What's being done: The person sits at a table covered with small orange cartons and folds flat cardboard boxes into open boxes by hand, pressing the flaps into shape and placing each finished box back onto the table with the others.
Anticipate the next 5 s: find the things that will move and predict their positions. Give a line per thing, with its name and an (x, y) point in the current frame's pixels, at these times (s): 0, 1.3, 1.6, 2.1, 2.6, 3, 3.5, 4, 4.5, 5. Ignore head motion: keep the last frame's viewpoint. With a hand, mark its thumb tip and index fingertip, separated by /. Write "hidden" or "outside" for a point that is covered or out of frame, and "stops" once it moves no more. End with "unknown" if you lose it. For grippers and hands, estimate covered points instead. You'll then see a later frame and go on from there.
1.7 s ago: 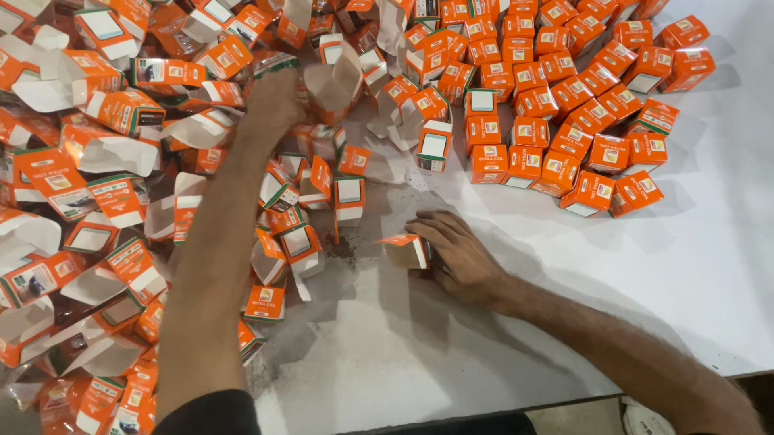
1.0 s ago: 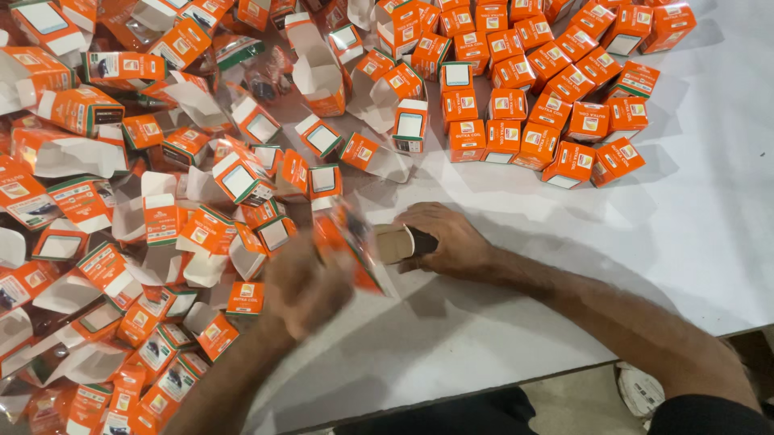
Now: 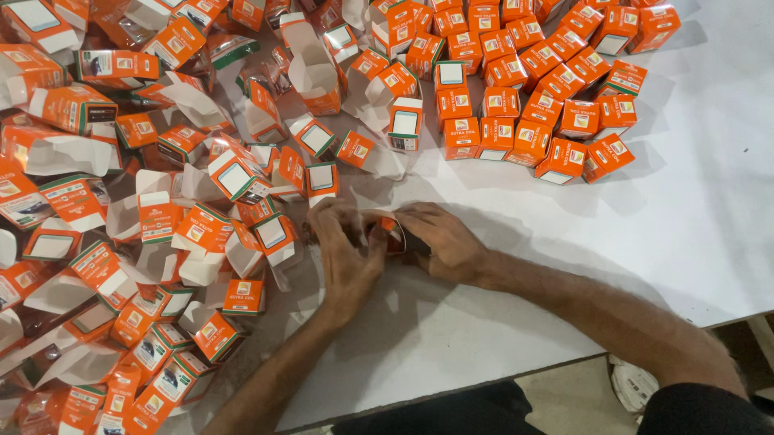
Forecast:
small orange carton: (397, 236) (394, 235) (401, 229) (400, 220) (429, 163) stops
small orange carton: (322, 184) (322, 184) (322, 184) (322, 184) (405, 237) (387, 227) (391, 226) (407, 234) (405, 234) (376, 228)
orange plastic packet: hidden hidden hidden hidden hidden hidden (273, 46) (390, 237) (400, 237) (384, 226)
left hand: (377, 224)/(354, 214) (379, 231)/(384, 208) (389, 245)/(390, 230) (393, 249)/(397, 231) (391, 238)/(401, 221) (284, 99)/(286, 59) (272, 38)/(256, 25) (377, 243)/(378, 222) (383, 235)/(379, 222) (374, 223)/(345, 205)
right hand: (407, 258)/(393, 214) (412, 255)/(405, 234) (421, 243)/(417, 215) (419, 234)/(407, 192) (412, 223)/(393, 193) (397, 243)/(392, 206) (406, 246)/(394, 208) (407, 247)/(397, 216) (421, 250)/(399, 215) (397, 254)/(387, 211)

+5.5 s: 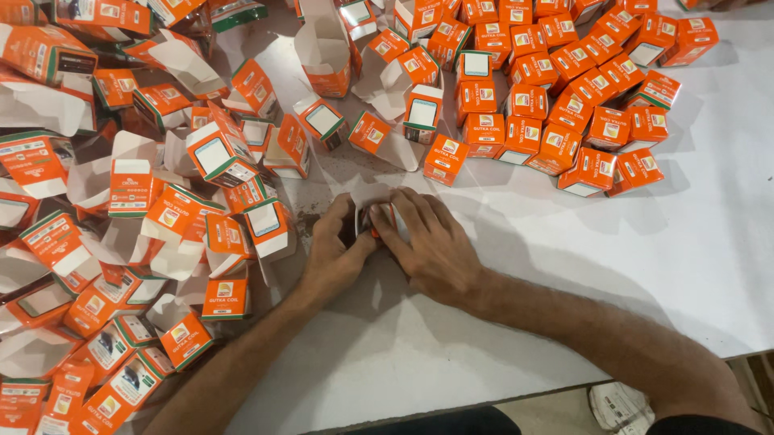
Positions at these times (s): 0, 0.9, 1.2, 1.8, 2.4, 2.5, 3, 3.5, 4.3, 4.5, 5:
small orange carton: (445, 160) (445, 160) (445, 160) (445, 160) (504, 131) (511, 126) stops
small orange carton: (380, 224) (387, 223) (395, 224) (395, 226) (475, 146) stops
small orange carton: (373, 134) (373, 134) (373, 134) (373, 134) (367, 134) (368, 159) (418, 196) (415, 208) (421, 227) (416, 226) (410, 224)
orange plastic packet: hidden hidden hidden hidden hidden hidden hidden (260, 52) (404, 227) stops
left hand: (376, 234)/(371, 207) (374, 229)/(385, 195) (376, 248)/(385, 223) (373, 250)/(385, 241) (360, 173)/(376, 120) (364, 168)/(357, 134) (274, 16)/(276, 8) (279, 42)/(255, 32) (390, 249)/(398, 228) (406, 255)/(402, 226) (395, 220)/(392, 207)
right hand: (401, 257)/(376, 208) (394, 247)/(415, 209) (402, 245)/(413, 196) (406, 254)/(393, 190) (446, 163)/(470, 116) (423, 209)/(435, 163) (409, 222)/(423, 170) (402, 234)/(406, 183) (408, 248)/(400, 205) (411, 246)/(401, 204) (405, 252)/(392, 203)

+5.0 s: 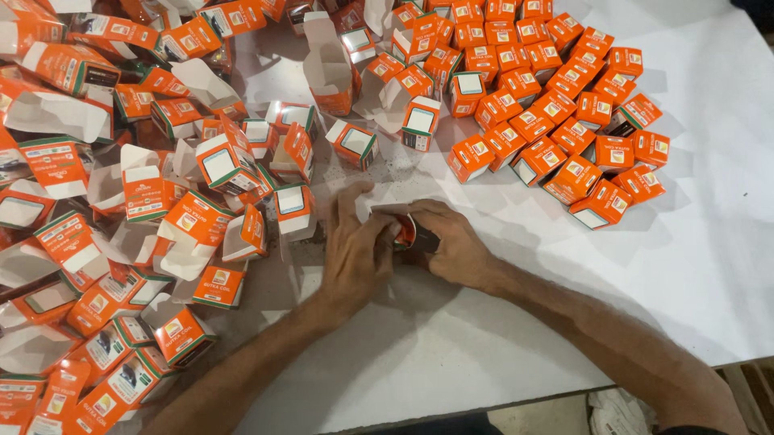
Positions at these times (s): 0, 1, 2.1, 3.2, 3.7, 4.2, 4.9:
small orange carton: (406, 232) (389, 229) (407, 227) (464, 154) stops
small orange carton: (352, 143) (352, 143) (352, 143) (418, 212) (413, 217) (407, 217) (416, 221)
orange plastic packet: hidden hidden hidden hidden (260, 60) (348, 164) (399, 216)
left hand: (393, 228)/(390, 216) (382, 215)/(381, 227) (400, 251)/(396, 239) (255, 47)/(241, 32) (263, 76)/(270, 67) (356, 195)/(338, 149) (401, 227)/(404, 207)
right hand: (402, 260)/(390, 212) (420, 252)/(396, 218) (418, 255)/(406, 194) (417, 237)/(414, 183) (413, 244)/(407, 188) (408, 243)/(410, 198) (413, 248)/(414, 206)

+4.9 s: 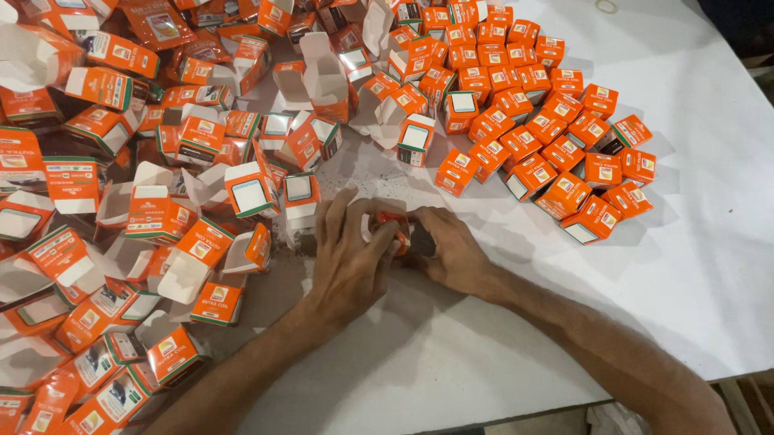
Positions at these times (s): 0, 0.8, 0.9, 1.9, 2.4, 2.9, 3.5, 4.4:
small orange carton: (456, 172) (456, 172) (456, 172) (456, 172) (456, 172) (490, 157) hidden hidden
small orange carton: (409, 236) (389, 231) (386, 230) (396, 233) (397, 233) (420, 190) (485, 150) (485, 150)
small orange carton: (415, 139) (415, 139) (415, 139) (415, 139) (415, 139) (415, 139) (439, 159) (411, 201)
left hand: (393, 242)/(395, 222) (397, 225)/(392, 211) (396, 231)/(393, 214) (387, 229)/(393, 206) (391, 250)/(389, 235) (383, 248)/(379, 227) (430, 182)/(423, 148) (220, 55)/(209, 26)
right hand: (405, 262)/(407, 220) (413, 259)/(407, 215) (420, 264)/(405, 214) (411, 258)/(406, 234) (416, 255)/(418, 225) (414, 213)/(423, 167) (452, 180)/(437, 166) (410, 229)/(420, 184)

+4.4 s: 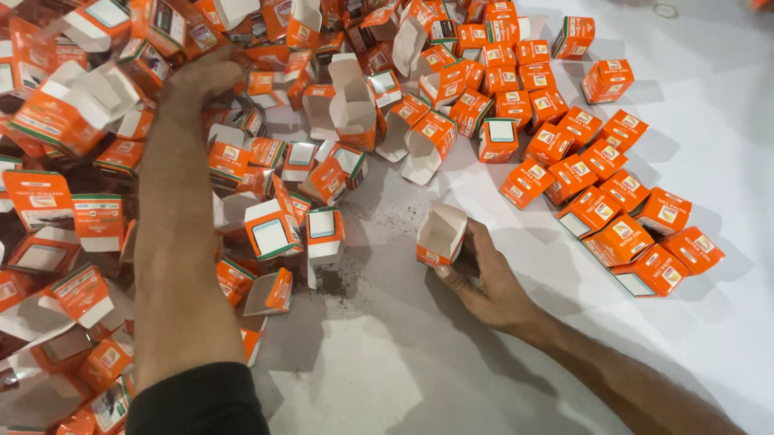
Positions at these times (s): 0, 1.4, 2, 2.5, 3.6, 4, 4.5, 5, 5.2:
small orange carton: (441, 238) (441, 285) (418, 285) (412, 285) (406, 283) (413, 286) (420, 287) (500, 200) (505, 199)
small orange carton: (431, 140) (431, 140) (431, 140) (431, 140) (431, 140) (431, 140) (431, 140) (431, 140) (450, 151)
orange plastic packet: (239, 70) (412, 300) (403, 277) (410, 283) hidden hidden hidden hidden hidden
left hand: (246, 72)/(236, 43) (411, 299)/(409, 272) (411, 278)/(397, 257) (410, 324)/(398, 249) (399, 269)/(401, 269) (409, 309)/(414, 278) (409, 315)/(412, 301) (415, 248)/(414, 234) (457, 170)/(438, 148)
right hand: (439, 269)/(451, 217) (442, 304)/(420, 266) (429, 307)/(411, 258) (443, 305)/(429, 233) (429, 304)/(418, 276) (444, 311)/(435, 269) (446, 312)/(430, 264) (483, 238)/(485, 197) (461, 248)/(460, 217)

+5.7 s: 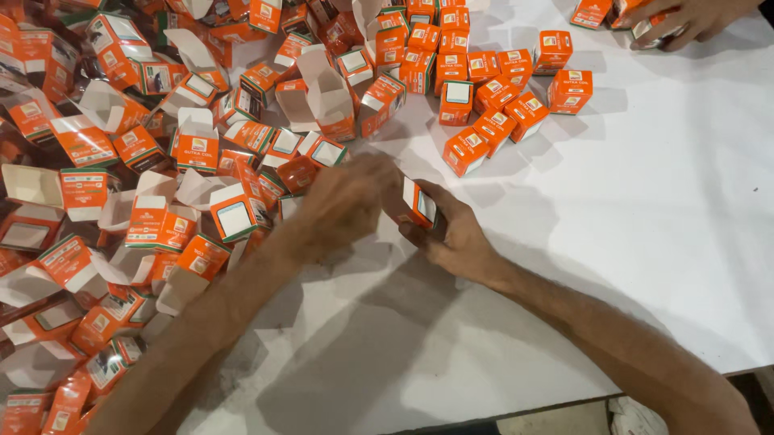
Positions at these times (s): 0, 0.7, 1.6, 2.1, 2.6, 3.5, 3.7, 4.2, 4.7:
small orange carton: (418, 205) (389, 221) (412, 236) (411, 236) (396, 236) (385, 231) (385, 233) (395, 235) (399, 234)
orange plastic packet: hidden (336, 11) (393, 225) (389, 227) (394, 234) (377, 227) (381, 232) hidden hidden
left hand: (376, 188)/(388, 182) (347, 71)/(346, 34) (386, 241)/(378, 224) (388, 233)/(389, 211) (387, 228)/(385, 219) (386, 235)/(373, 220) (365, 221)/(374, 229) (388, 243)/(393, 216) (395, 261)/(389, 248)
right hand: (406, 223)/(415, 178) (388, 253)/(390, 196) (401, 263)/(395, 216) (400, 263)/(397, 215) (398, 265)/(395, 222) (403, 256)/(394, 221) (411, 256)/(397, 225) (410, 258)/(414, 225) (414, 256)/(415, 221)

